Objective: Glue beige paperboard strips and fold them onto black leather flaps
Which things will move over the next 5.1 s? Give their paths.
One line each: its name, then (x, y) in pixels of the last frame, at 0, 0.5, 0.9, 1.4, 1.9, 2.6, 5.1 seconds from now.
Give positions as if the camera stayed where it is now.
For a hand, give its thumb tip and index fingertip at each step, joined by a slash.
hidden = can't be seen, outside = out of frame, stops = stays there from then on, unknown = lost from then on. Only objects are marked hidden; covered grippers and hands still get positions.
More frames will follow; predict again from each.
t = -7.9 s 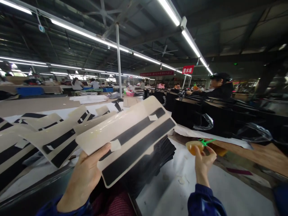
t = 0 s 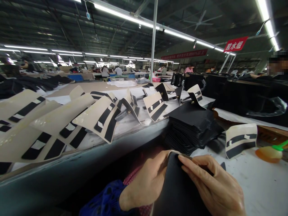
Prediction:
beige panel with black strips: (170, 154) (170, 154) (171, 155) (167, 157) (180, 158) (179, 163) (216, 151)
black leather flap: (178, 191) (177, 191) (178, 190) (178, 195) (178, 190) (181, 192) (206, 179)
left hand: (176, 164)/(183, 158) (175, 166)/(182, 156) (175, 166)/(182, 156) (177, 167)/(177, 163) (165, 157)/(167, 166) (162, 168)/(167, 166) (170, 157)/(174, 160)
right hand: (190, 163)/(178, 157) (189, 165)/(176, 157) (189, 166)/(176, 157) (186, 164)/(173, 157) (192, 163)/(191, 155) (191, 161)/(194, 155) (245, 170)/(247, 164)

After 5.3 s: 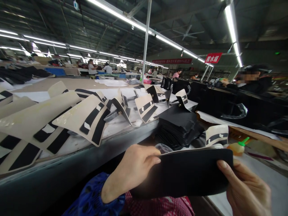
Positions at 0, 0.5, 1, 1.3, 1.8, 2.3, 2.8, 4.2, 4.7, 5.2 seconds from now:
beige panel with black strips: (194, 149) (202, 152) (192, 151) (195, 152) (147, 163) (212, 153) (199, 185) (182, 168) hidden hidden
black leather flap: (182, 173) (188, 173) (185, 172) (190, 174) (204, 178) (197, 176) (182, 185) hidden hidden hidden
left hand: (159, 157)/(161, 165) (170, 155)/(172, 161) (171, 153)/(174, 155) (179, 155)/(183, 162) (204, 157)/(207, 152) (195, 137)/(199, 145) (208, 160)/(199, 164) unknown
right hand: (217, 157)/(217, 156) (216, 165)/(219, 164) (221, 159)/(222, 167) (216, 160)/(219, 169) (219, 162)/(219, 170) (237, 170)/(221, 161) (193, 163)/(183, 165) (220, 178)/(211, 172) unknown

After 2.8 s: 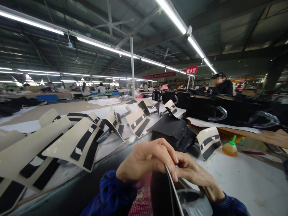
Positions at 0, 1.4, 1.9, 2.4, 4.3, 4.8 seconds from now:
beige panel with black strips: (175, 189) (170, 178) hidden hidden hidden hidden
right hand: (171, 169)/(168, 174) (201, 181)/(198, 177) unknown

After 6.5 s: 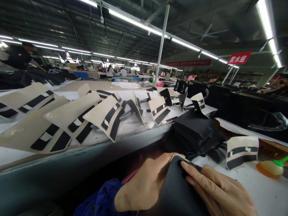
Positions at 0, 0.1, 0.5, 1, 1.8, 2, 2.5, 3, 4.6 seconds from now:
beige panel with black strips: (177, 156) (177, 156) (177, 156) (174, 159) (182, 161) (181, 162) (180, 166) (179, 157) (222, 159)
black leather flap: (178, 192) (178, 192) (179, 192) (174, 194) (175, 192) (176, 193) (178, 194) (173, 183) (208, 184)
left hand: (182, 182)/(186, 157) (182, 182)/(186, 157) (182, 187)/(188, 159) (171, 167)/(185, 167) (167, 155)/(170, 164) (164, 158)/(171, 162) (166, 166)/(176, 164) (161, 157)/(170, 155) (177, 157)/(182, 163)

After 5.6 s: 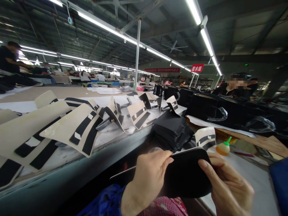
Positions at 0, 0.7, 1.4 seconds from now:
beige panel with black strips: (182, 151) (181, 152) (133, 173)
black leather flap: (180, 175) (180, 178) (188, 182)
left hand: (171, 157)/(175, 157) (170, 157)/(175, 164) (182, 162)/(183, 165)
right hand: (200, 160)/(200, 165) (197, 160)/(199, 169) (198, 164)/(200, 175)

